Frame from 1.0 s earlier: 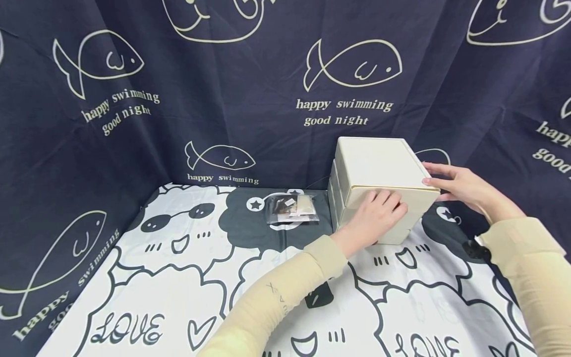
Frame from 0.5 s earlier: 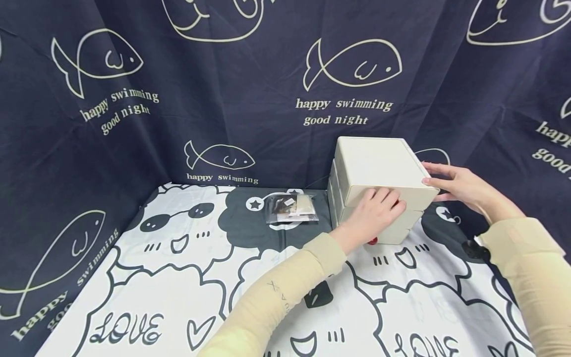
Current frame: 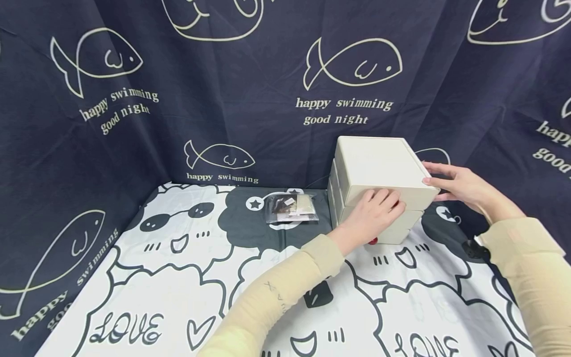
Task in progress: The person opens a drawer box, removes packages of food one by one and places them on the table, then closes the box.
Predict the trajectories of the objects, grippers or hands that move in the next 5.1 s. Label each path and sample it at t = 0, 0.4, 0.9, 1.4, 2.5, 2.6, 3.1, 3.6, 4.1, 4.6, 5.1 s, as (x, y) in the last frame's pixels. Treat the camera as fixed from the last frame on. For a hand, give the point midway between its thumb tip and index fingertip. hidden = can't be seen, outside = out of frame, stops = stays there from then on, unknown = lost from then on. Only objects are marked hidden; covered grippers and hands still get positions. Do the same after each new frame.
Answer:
left hand: (406, 206) (403, 212) (400, 222) (395, 226) (395, 226) (395, 226) (395, 226) (397, 227) stops

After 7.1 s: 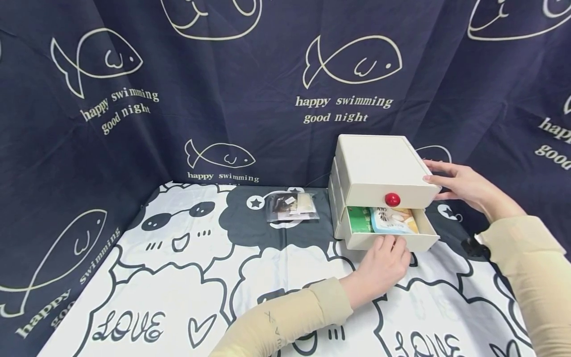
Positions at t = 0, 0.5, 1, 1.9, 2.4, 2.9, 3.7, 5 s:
white middle drawer with red knob: (389, 233) (389, 233) (389, 233) (390, 233) (392, 238) (393, 242) stops
left hand: (408, 253) (409, 253) (408, 251) (409, 251) (415, 263) (417, 272) (416, 276) (404, 242)

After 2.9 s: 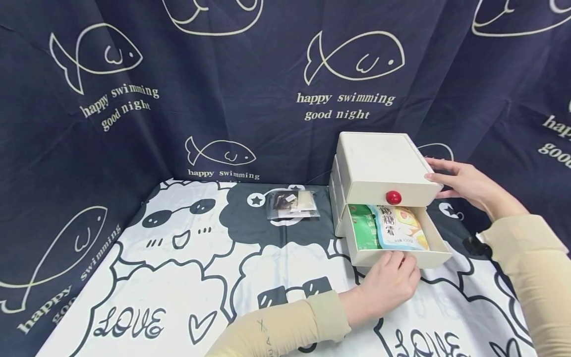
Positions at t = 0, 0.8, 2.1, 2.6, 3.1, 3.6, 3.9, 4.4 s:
left hand: (418, 271) (417, 275) (405, 241) (404, 248) (411, 248) (416, 250) (417, 249) (419, 243)

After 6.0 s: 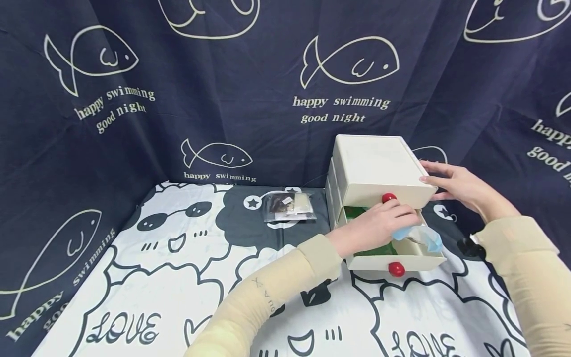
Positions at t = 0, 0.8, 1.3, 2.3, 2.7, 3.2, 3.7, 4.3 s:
light blue spouted food pouch: (412, 233) (413, 239) (420, 244) (379, 230) (348, 219) (312, 206) (288, 200) (253, 187)
left hand: (415, 227) (418, 223) (431, 231) (389, 223) (358, 218) (320, 205) (299, 196) (267, 183)

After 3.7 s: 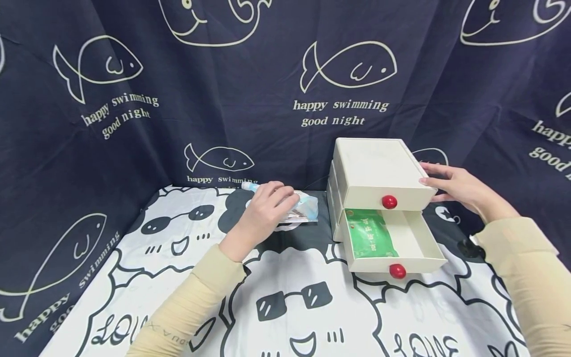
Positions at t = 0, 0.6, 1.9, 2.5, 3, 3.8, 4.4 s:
light blue spouted food pouch: (287, 202) (254, 189) (222, 182) (222, 186) (224, 196) (225, 201) (224, 205)
left hand: (298, 198) (267, 185) (247, 177) (250, 181) (255, 192) (252, 201) (249, 212)

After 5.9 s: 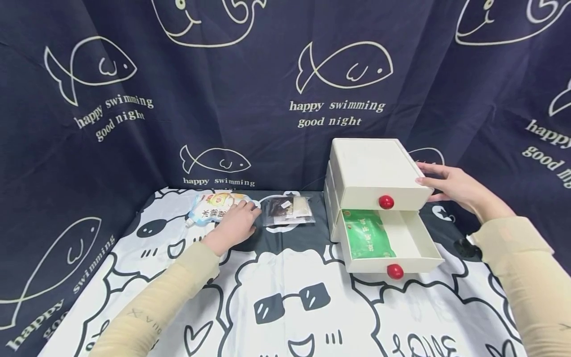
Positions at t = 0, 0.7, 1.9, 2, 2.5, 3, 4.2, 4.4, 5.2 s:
left hand: (262, 221) (279, 225) (314, 231) (317, 231) (335, 234) (353, 233) (376, 245) (376, 248) (380, 251)

